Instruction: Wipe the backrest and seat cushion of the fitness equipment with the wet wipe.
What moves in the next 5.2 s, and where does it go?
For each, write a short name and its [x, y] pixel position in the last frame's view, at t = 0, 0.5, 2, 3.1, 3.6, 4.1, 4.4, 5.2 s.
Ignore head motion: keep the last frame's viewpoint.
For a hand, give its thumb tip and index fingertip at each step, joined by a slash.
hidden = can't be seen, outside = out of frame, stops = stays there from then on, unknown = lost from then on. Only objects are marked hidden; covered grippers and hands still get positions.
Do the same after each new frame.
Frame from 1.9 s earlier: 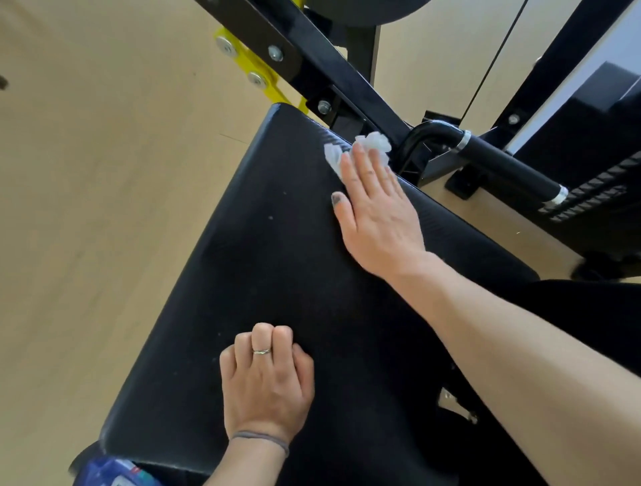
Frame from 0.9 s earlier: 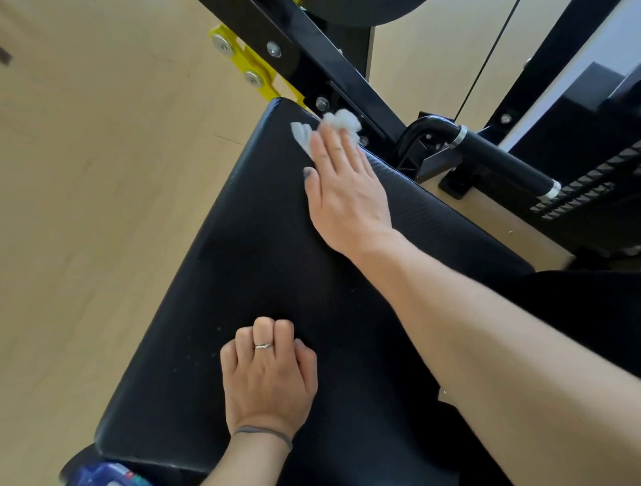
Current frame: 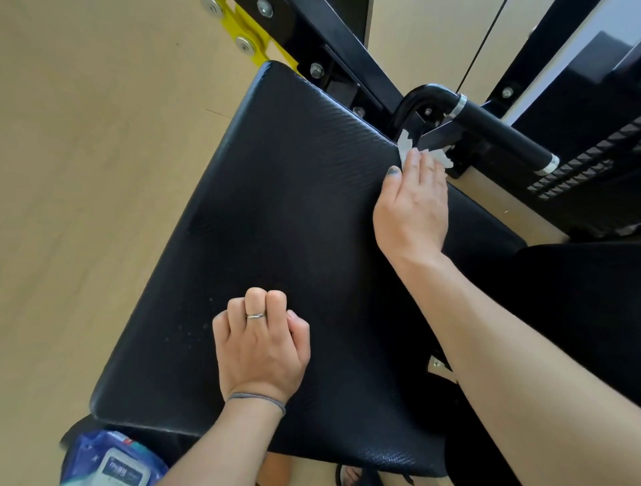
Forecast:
white wet wipe: [423, 154] [363, 171] [186, 223] [257, 377] [304, 358] [206, 260] [302, 204] [121, 312]
left hand: [282, 312]/[271, 313] [282, 311]/[272, 312] [174, 411]/[123, 391] [178, 411]/[127, 390] [178, 411]/[129, 388] [178, 408]/[129, 388] [176, 412]/[127, 392] [176, 405]/[119, 385]
right hand: [398, 168]/[418, 149] [350, 217]/[354, 173] [188, 262]/[186, 223] [252, 440]/[247, 382] [284, 420]/[295, 361] [201, 313]/[201, 258] [299, 250]/[290, 202] [129, 352]/[127, 323]

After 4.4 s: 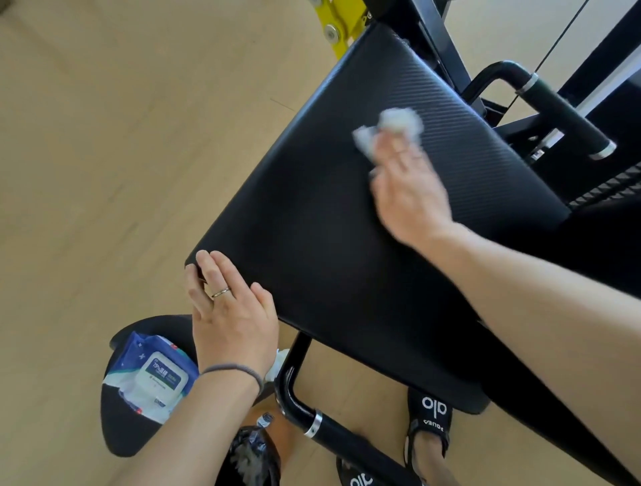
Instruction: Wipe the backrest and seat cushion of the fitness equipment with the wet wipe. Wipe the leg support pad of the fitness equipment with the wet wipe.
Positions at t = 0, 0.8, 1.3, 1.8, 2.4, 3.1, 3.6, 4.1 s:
white wet wipe: [390, 131] [229, 189] [229, 295] [86, 485] outside outside outside outside
left hand: [250, 290]/[213, 265] [252, 284]/[210, 256] [246, 313]/[230, 301] [84, 484]/[72, 453] outside outside outside outside
right hand: [380, 170]/[376, 133] [233, 218]/[226, 207] [238, 285]/[228, 319] [109, 373]/[84, 440] outside outside outside outside

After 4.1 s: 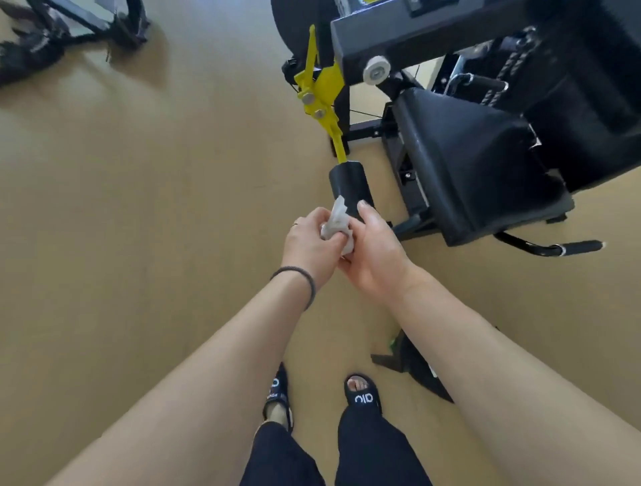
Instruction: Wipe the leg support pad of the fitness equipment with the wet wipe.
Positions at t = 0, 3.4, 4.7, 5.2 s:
white wet wipe: [338, 223] [437, 175] [435, 149] [402, 91]
left hand: [341, 232]/[342, 228] [429, 178]/[443, 163] [426, 154]/[439, 138] [401, 100]/[405, 102]
right hand: [359, 208]/[316, 221] [481, 231]/[478, 217] [456, 171]/[455, 183] [456, 171]/[456, 183]

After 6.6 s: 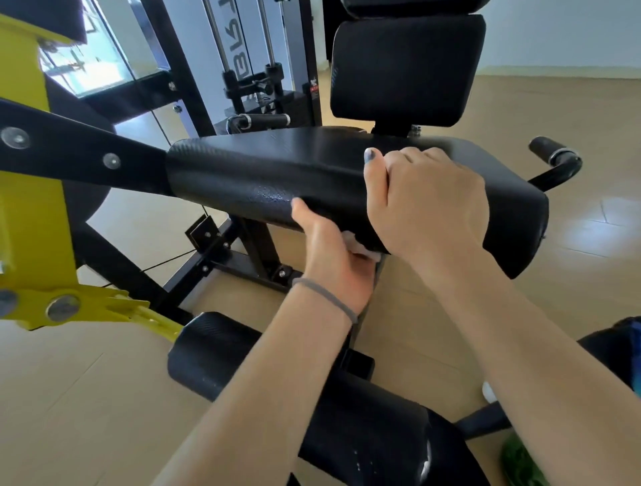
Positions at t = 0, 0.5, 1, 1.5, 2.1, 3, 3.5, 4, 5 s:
white wet wipe: [359, 246] [413, 258] [331, 247] [379, 246] [362, 240] [418, 262] [389, 306] [398, 427] [423, 453]
left hand: [303, 194]/[357, 201] [368, 201]/[407, 211] [329, 190]/[363, 202] [320, 196]/[376, 208] [309, 185]/[348, 198] [372, 206]/[417, 218] [383, 315]/[400, 301] [397, 448]/[397, 399] [428, 483]/[407, 429]
right hand: [379, 146]/[393, 181] [532, 127]/[473, 168] [544, 129]/[483, 181] [548, 132]/[474, 175] [558, 137]/[482, 177] [565, 144]/[490, 182] [559, 238]/[525, 214] [411, 361]/[383, 391] [418, 361]/[384, 391]

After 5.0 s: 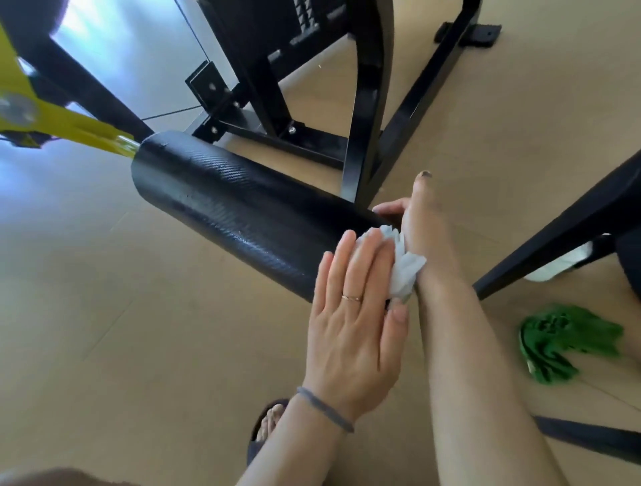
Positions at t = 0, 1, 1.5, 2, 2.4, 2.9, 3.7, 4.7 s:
white wet wipe: [395, 263] [253, 192] [217, 162] [224, 166] [163, 142] [262, 168] [339, 207] [304, 190]
left hand: [392, 290]/[381, 239] [243, 213]/[239, 176] [198, 180]/[206, 154] [200, 179]/[214, 150] [146, 156]/[149, 132] [251, 183]/[263, 162] [306, 215]/[329, 190] [279, 206]/[299, 183]
right hand: [422, 177]/[369, 215] [383, 163]/[354, 212] [379, 169]/[364, 214] [293, 160]/[309, 207] [299, 171]/[306, 214] [303, 165]/[314, 205] [411, 181]/[380, 213] [390, 186]/[366, 221]

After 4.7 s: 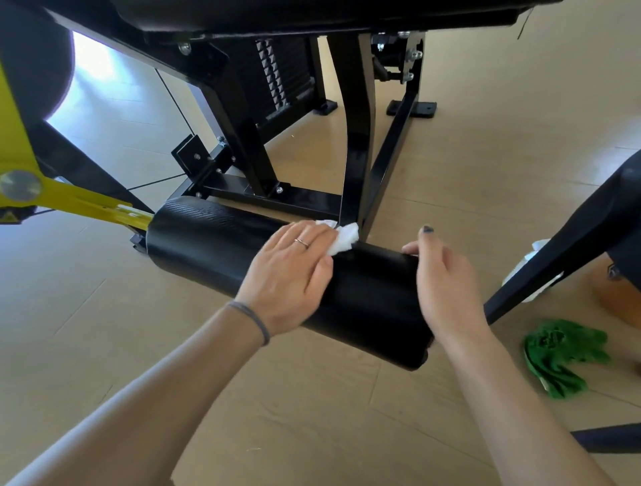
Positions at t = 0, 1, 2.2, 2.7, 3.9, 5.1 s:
white wet wipe: [340, 236] [368, 242] [295, 222] [254, 215] [156, 234] [300, 222]
left hand: [322, 253]/[330, 232] [359, 258]/[358, 237] [281, 238]/[287, 217] [240, 237]/[246, 210] [174, 231]/[146, 241] [283, 239]/[286, 227]
right hand: [426, 225]/[401, 258] [474, 238]/[426, 243] [425, 257]/[400, 277] [414, 240]/[400, 275] [420, 238]/[402, 276] [442, 241]/[415, 255]

